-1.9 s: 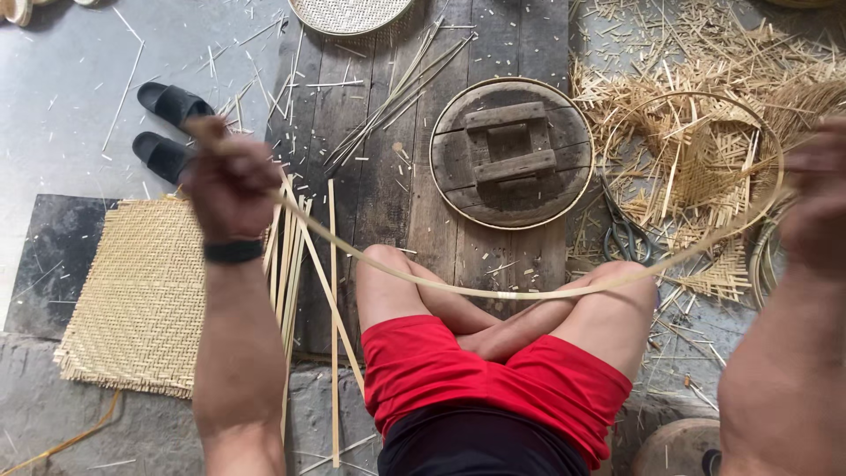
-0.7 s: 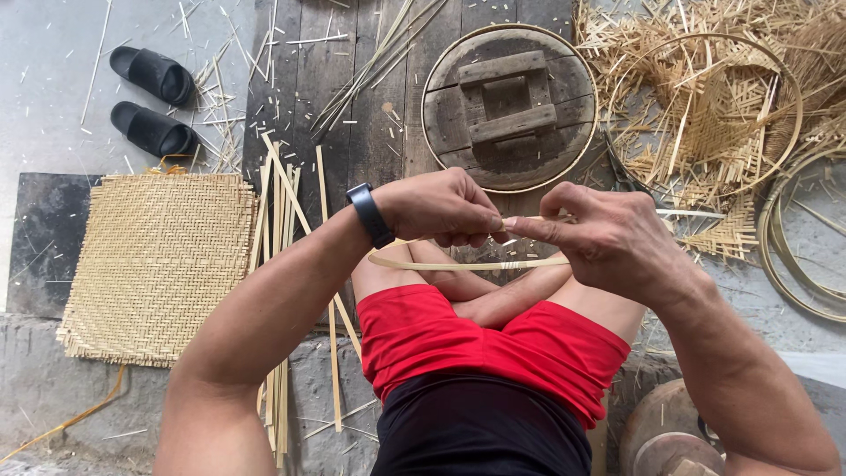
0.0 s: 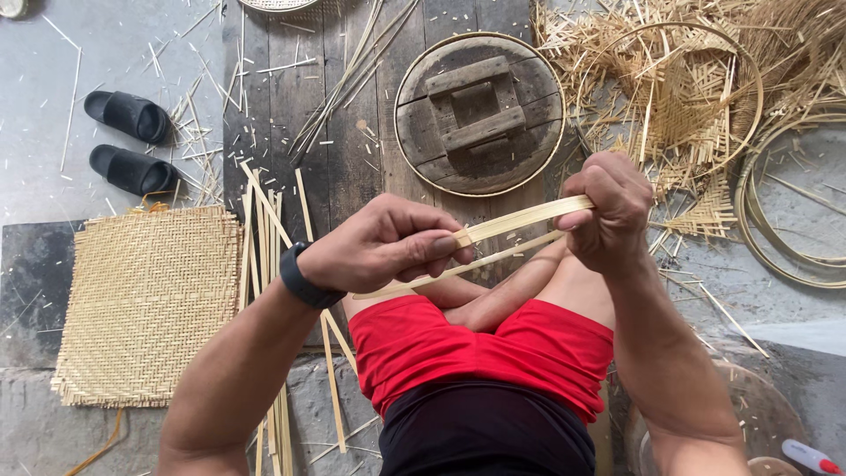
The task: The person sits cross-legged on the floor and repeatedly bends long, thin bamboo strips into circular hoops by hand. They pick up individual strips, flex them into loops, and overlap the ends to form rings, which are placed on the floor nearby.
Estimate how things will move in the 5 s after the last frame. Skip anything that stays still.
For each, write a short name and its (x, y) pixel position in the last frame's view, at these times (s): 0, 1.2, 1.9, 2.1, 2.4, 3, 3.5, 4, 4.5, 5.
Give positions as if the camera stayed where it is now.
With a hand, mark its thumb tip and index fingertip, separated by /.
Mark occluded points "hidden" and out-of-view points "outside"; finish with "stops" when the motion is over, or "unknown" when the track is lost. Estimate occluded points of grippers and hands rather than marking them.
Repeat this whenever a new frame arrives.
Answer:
bamboo strip hoop: (496, 245) (460, 115) (506, 165) (497, 159) (462, 163) (558, 197) (473, 138) (555, 217) (483, 113) (542, 170)
thin bamboo binding strip: hidden (451, 209) (440, 219) (433, 205) (356, 142) (380, 187) (400, 198) (422, 211) (446, 224) hidden
left hand: (440, 242)/(461, 261) (420, 217)/(435, 214) (443, 242)/(454, 245) (442, 235)/(449, 235) (445, 224)/(452, 218) (487, 268)/(493, 268) (446, 211)/(451, 208) (475, 265)/(489, 258) (427, 211)/(436, 209) (452, 254)/(462, 247)
right hand: (564, 218)/(579, 200) (470, 218)/(472, 213) (445, 205)/(448, 201) (448, 209)/(454, 198) (433, 206)/(436, 193) (453, 188)/(449, 202) (446, 245)/(440, 236) (445, 197)/(439, 212) (459, 262)/(453, 259) (455, 229)/(444, 223)

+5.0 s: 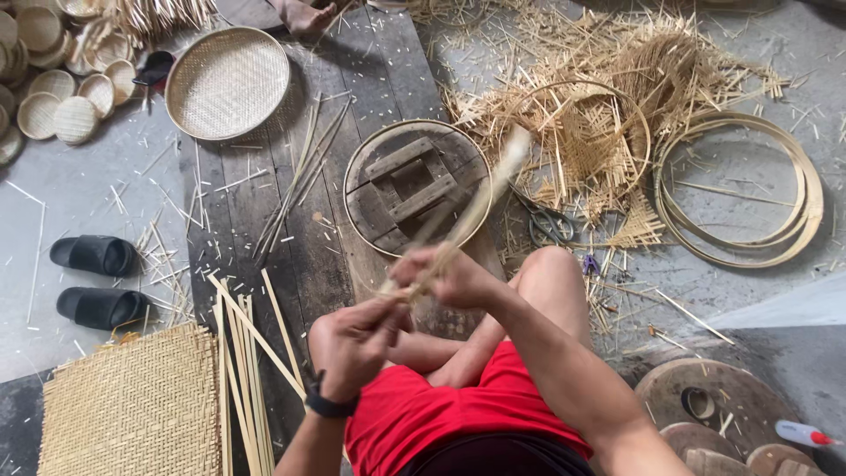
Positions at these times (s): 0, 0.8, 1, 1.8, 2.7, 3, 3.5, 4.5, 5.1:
bamboo strip hoop: (463, 222) (492, 244) (375, 218) (426, 162) (370, 323) (220, 295) (288, 348) (295, 276) (277, 242)
thin bamboo binding strip: hidden hidden hidden (395, 239) (414, 264) (420, 271) (415, 258) (427, 280) (448, 269)
left hand: (405, 311)/(413, 303) (428, 324)/(434, 314) (388, 299)/(394, 282) (377, 269)/(354, 247) (400, 276)/(403, 274) (388, 258)/(396, 257) (411, 259)/(420, 258) (425, 280)/(435, 302) (447, 283)/(446, 300)
right hand: (400, 288)/(390, 286) (394, 268)/(387, 285) (393, 297)/(382, 279) (368, 250)/(358, 253) (378, 267)/(380, 259) (415, 262)/(405, 261) (424, 268)/(433, 266) (428, 265)/(432, 274) (443, 249)/(447, 257)

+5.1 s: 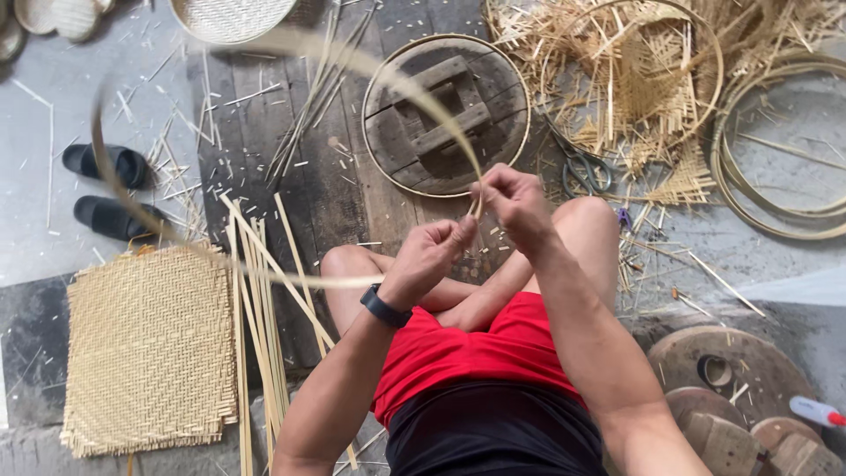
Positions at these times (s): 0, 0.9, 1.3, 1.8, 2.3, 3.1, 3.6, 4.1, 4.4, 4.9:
bamboo strip hoop: (284, 159) (456, 153) (453, 204) (541, 147) (584, 100) (599, 122) stops
flat bamboo strip: hidden hidden hidden hidden hidden hidden hidden hidden (278, 286) (330, 185)
bunch of flat bamboo strips: (258, 331) (258, 331) (258, 331) (258, 331) (251, 301) (250, 288) (273, 286) (278, 291) (281, 295) (273, 294)
left hand: (473, 223)/(470, 242) (300, 186)/(319, 193) (308, 206)/(327, 216) (318, 227)/(325, 230) (280, 351)/(270, 346) (271, 355)/(266, 357) (290, 332)/(293, 329) (289, 338)/(282, 330) (295, 334)/(287, 328) (235, 355)/(246, 355)
right hand: (472, 184)/(475, 195) (575, 112)/(578, 111) (556, 140)/(538, 159) (598, 125)/(588, 143) (568, 147)/(568, 154) (563, 169)/(558, 172) (315, 356)/(323, 352) (316, 352)/(321, 348) (308, 350)/(315, 354) (349, 261)/(352, 268)

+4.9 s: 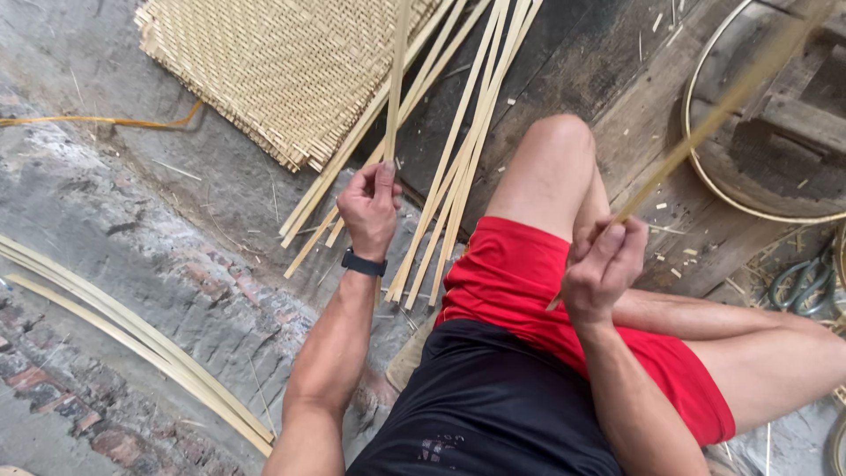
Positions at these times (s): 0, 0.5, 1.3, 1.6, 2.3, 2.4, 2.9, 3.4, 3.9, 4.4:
flat bamboo strip: (707, 126) (671, 133) (692, 129) (734, 143) outside outside outside outside outside outside
flat bamboo strip: hidden hidden (460, 78) (572, 107) (454, 289) (461, 302) (526, 334) (525, 318) (509, 175) (476, 221)
left hand: (391, 163)/(394, 167) (433, 205)/(422, 201) (434, 183)/(433, 177) (446, 227)/(449, 229) (641, 260)/(644, 242) (644, 279)/(648, 271) (654, 301)/(652, 309) (649, 278)/(649, 291) (639, 105)/(647, 120) (560, 61)/(570, 73)
right hand: (608, 216)/(594, 221) (605, 231)/(592, 235) (626, 226)/(608, 228) (642, 224)/(633, 221) (766, 286)/(758, 278) (789, 298)/(781, 290) (796, 293)/(790, 289) (792, 257)/(780, 255) (694, 61)/(688, 64) outside

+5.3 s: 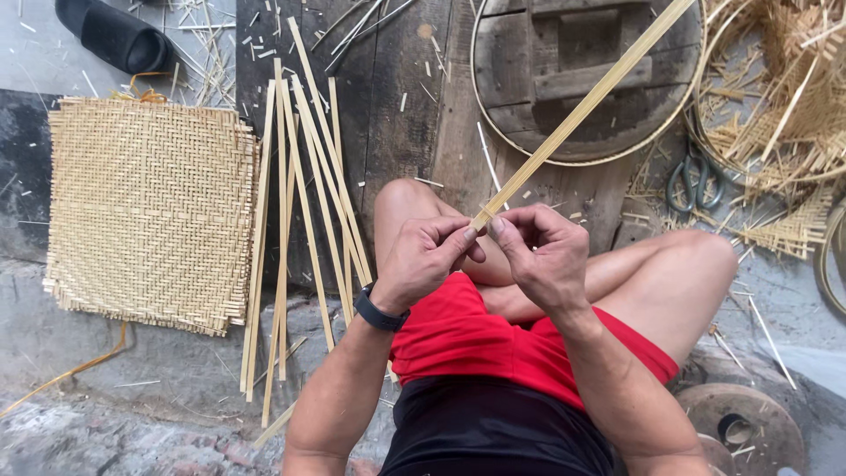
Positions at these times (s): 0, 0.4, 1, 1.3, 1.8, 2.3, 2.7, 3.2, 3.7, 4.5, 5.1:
flat bamboo strip: (601, 90) (639, 138) (695, 191) (707, 180) (733, 187) (763, 227) (762, 223) (673, 165) (818, 263) (818, 281) (751, 201)
flat bamboo strip: (278, 426) outside outside (342, 376) (328, 373) (334, 405) (342, 419) outside (359, 421) (341, 453) (343, 387)
thin bamboo binding strip: (489, 165) (520, 208) (537, 227) (552, 261) (521, 250) (653, 200) (511, 218) (468, 252) (541, 193) (635, 263) (483, 265)
left hand: (469, 229)/(484, 231) (500, 266)/(512, 276) (516, 294)/(527, 291) (508, 278)/(516, 262) (502, 275)/(510, 266) (528, 302)/(530, 311) (531, 307)/(541, 304) (515, 261)/(517, 274) (554, 319)/(563, 320) (550, 335)/(550, 342) (508, 283)/(519, 284)
right hand: (499, 223)/(500, 223) (526, 266)/(527, 267) (522, 253)/(523, 250) (559, 280)/(578, 262) (517, 266)/(526, 260) (582, 271)/(567, 289) (531, 263)/(523, 269) (546, 337)/(548, 334) (527, 258)/(528, 264) (532, 266)/(526, 271) (538, 318)/(544, 311)

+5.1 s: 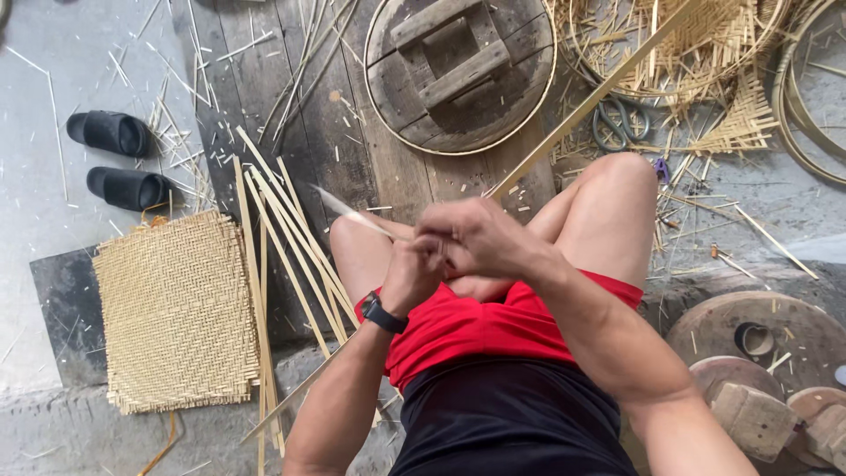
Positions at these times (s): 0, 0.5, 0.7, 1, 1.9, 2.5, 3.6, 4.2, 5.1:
flat bamboo strip: (601, 90) (648, 125) (556, 87) (541, 131) (559, 147) (576, 161) (573, 48) (573, 51) (585, 50)
flat bamboo strip: (311, 377) (306, 400) (291, 405) (297, 395) (214, 325) (152, 272) (295, 320) (312, 322) (273, 273)
thin bamboo binding strip: (360, 216) (369, 195) (372, 186) (347, 224) (380, 145) (407, 84) (336, 136) (397, 197) (493, 292)
left hand: (440, 246)/(450, 244) (477, 266)/(488, 271) (442, 245)/(453, 236) (442, 239)/(448, 226) outside (399, 208)/(401, 202) (430, 194)/(422, 211) (440, 195)/(427, 210) (406, 182)/(403, 171)
right hand: (431, 248)/(433, 240) (435, 215)/(435, 229) (449, 232)/(448, 228) (441, 257)/(440, 245) (417, 246)/(409, 242) (394, 192)/(395, 188) (443, 202)/(446, 205) (440, 204)/(439, 204) (458, 255)/(480, 272)

